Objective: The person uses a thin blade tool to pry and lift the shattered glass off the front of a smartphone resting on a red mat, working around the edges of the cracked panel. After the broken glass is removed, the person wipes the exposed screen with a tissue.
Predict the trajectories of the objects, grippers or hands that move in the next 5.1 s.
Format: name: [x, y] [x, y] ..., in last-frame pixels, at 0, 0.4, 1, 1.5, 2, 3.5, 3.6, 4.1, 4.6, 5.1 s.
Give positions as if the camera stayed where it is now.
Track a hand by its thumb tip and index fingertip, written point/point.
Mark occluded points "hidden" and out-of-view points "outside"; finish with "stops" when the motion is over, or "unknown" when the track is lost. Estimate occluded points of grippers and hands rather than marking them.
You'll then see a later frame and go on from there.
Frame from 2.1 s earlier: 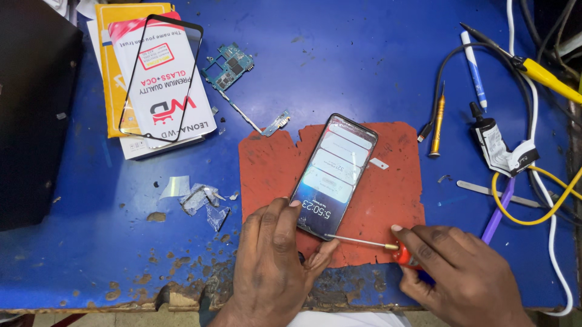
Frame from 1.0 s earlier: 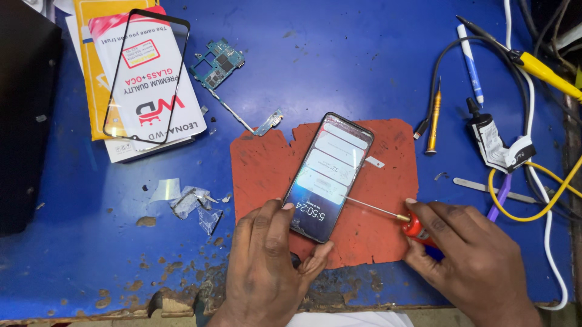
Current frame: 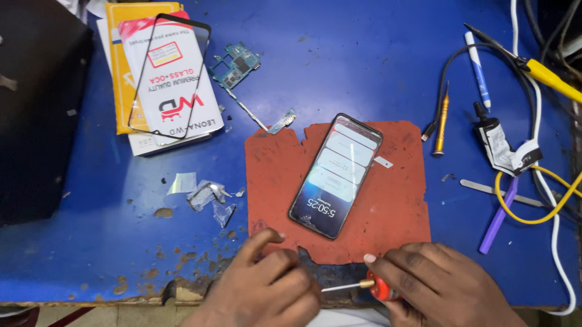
red-handled tool with thin metal shaft: [379, 287] [402, 265] [381, 241] [379, 243] [379, 244] [363, 229] [365, 225] [364, 224] [378, 221] [384, 218]
left hand: [309, 298]/[307, 291] [262, 305]/[254, 299] [325, 244]/[294, 190] [336, 240]/[300, 194] [338, 241]/[298, 195] [336, 246]/[294, 193] stops
right hand: [391, 288]/[377, 263] [408, 267]/[393, 235] [384, 257]/[380, 216] [383, 261]/[379, 219] [383, 260]/[378, 217] [358, 250]/[365, 206] [363, 245]/[369, 204] [365, 243]/[367, 201] [377, 239]/[378, 198] [381, 236]/[383, 193]

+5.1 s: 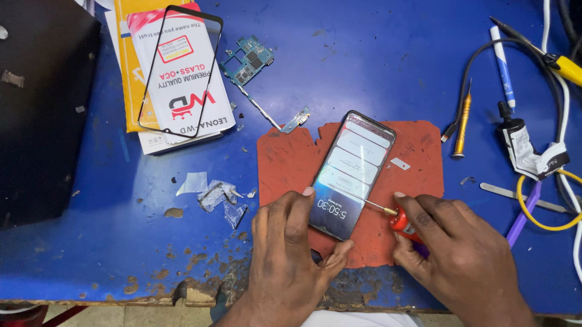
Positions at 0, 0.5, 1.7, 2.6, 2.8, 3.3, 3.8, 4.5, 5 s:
black smartphone: [350, 175] [350, 176] [349, 175] [348, 176] [349, 175] [345, 176] [345, 176] [358, 194] [353, 201]
red-handled tool with thin metal shaft: [399, 222] [399, 226] [390, 220] [389, 221] [385, 219] [391, 259] [458, 238] [468, 240] [422, 195]
left hand: [346, 247]/[306, 192] [347, 249]/[308, 191] [347, 249]/[308, 191] [345, 249]/[306, 193] [344, 247]/[307, 194] [332, 269]/[333, 244] [256, 216]/[240, 212] [346, 226]/[353, 149] [334, 235]/[344, 166]
right hand: [395, 240]/[398, 195] [395, 241]/[400, 203] [388, 240]/[389, 198] [389, 239]/[389, 198] [385, 240]/[386, 198] [397, 268]/[390, 228] [459, 249]/[463, 208] [455, 244]/[469, 211] [419, 219]/[415, 173]

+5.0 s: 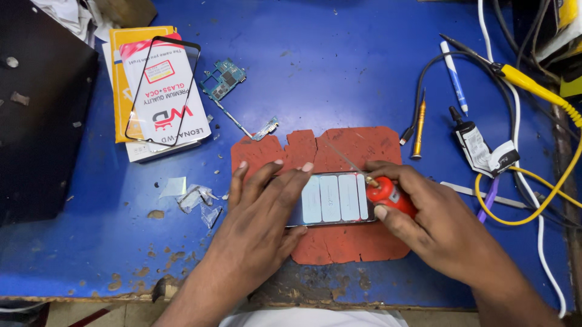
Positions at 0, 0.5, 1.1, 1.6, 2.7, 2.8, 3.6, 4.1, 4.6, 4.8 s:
red-handled tool with thin metal shaft: [383, 192] [369, 257] [383, 223] [379, 230] [355, 242] [353, 243] [350, 247] [345, 251] stops
left hand: [303, 231]/[304, 165] [295, 215]/[278, 169] [316, 268]/[269, 219] [316, 269]/[267, 221] [316, 272]/[270, 219] [315, 272]/[269, 220] [314, 274]/[270, 222] [313, 274]/[267, 222] stops
right hand: [380, 214]/[376, 173] [371, 277]/[359, 240] [376, 236]/[383, 203] [370, 244]/[381, 207] [355, 254]/[358, 219] [353, 257]/[356, 220] [352, 260]/[354, 222] [351, 264]/[348, 227] stops

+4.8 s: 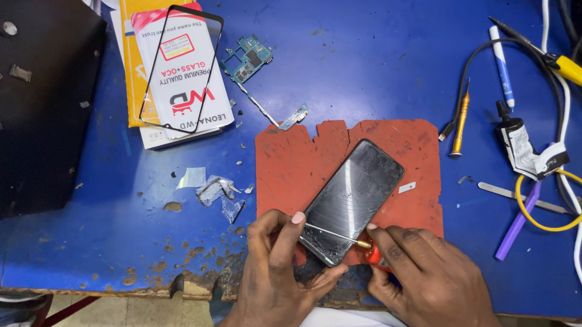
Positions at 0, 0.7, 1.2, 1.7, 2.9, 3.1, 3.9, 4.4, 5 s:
black smartphone: [350, 203] [350, 202] [349, 202] [345, 188] [344, 195] stops
red-handled tool with thin metal shaft: [374, 253] [372, 256] [374, 256] [391, 277] [373, 236] [370, 239] [366, 238] [368, 240] [373, 242]
left hand: [341, 270]/[297, 218] [340, 271]/[296, 217] [338, 269]/[294, 214] [338, 277]/[336, 255] [329, 257]/[291, 199] [326, 253]/[289, 203] [331, 259]/[286, 205] stops
right hand: [379, 264]/[376, 227] [380, 265]/[375, 230] [382, 266]/[375, 230] [401, 286]/[394, 247] [375, 251]/[376, 215] [374, 251]/[373, 215] [367, 250]/[366, 215] [370, 254]/[367, 215] [376, 256]/[375, 219]

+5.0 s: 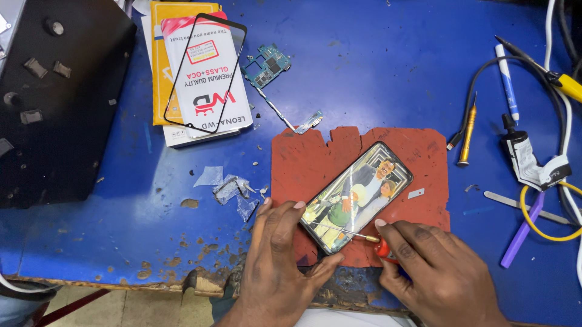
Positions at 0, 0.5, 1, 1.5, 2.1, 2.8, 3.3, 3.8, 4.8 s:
red-handled tool with thin metal shaft: [382, 247] [384, 250] [389, 254] [394, 282] [455, 256] [469, 246] [468, 248] [466, 250] [434, 246]
left hand: [338, 261]/[299, 205] [338, 261]/[299, 206] [337, 260]/[296, 207] [344, 278]/[340, 258] [256, 257]/[241, 270] [382, 214]/[377, 151] [377, 220]/[388, 155] [362, 224]/[380, 156] [307, 246]/[291, 179]
right hand: [384, 261]/[385, 224] [388, 264]/[386, 225] [393, 269]/[391, 232] [406, 285]/[401, 252] [450, 264]/[456, 228] [454, 251]/[480, 223] [456, 257]/[480, 228] [453, 257]/[477, 229] [424, 259]/[437, 222]

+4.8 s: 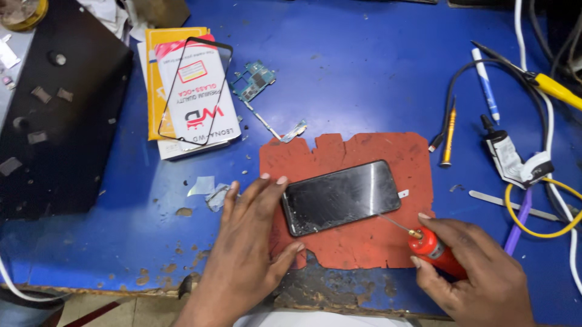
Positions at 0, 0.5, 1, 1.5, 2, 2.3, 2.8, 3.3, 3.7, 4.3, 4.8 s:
red-handled tool with thin metal shaft: [425, 243] [371, 246] [373, 249] [376, 253] [379, 256] [380, 258] [382, 259] [384, 262] [385, 261] [427, 257] [429, 257]
left hand: [299, 246]/[279, 182] [311, 249]/[281, 188] [312, 254]/[283, 189] [313, 254]/[282, 188] [313, 254]/[282, 188] [312, 253]/[281, 187] [312, 253]/[282, 189] [311, 252]/[282, 191] [310, 251]/[281, 191] [316, 253]/[286, 199] [318, 255]/[284, 200]
right hand: [416, 257]/[425, 219] [373, 257]/[375, 222] [377, 262]/[376, 224] [381, 266]/[378, 226] [384, 267]/[379, 228] [386, 267]/[380, 229] [389, 269]/[382, 231] [390, 270]/[383, 233] [394, 270]/[386, 233] [427, 268]/[430, 232] [425, 270]/[431, 232]

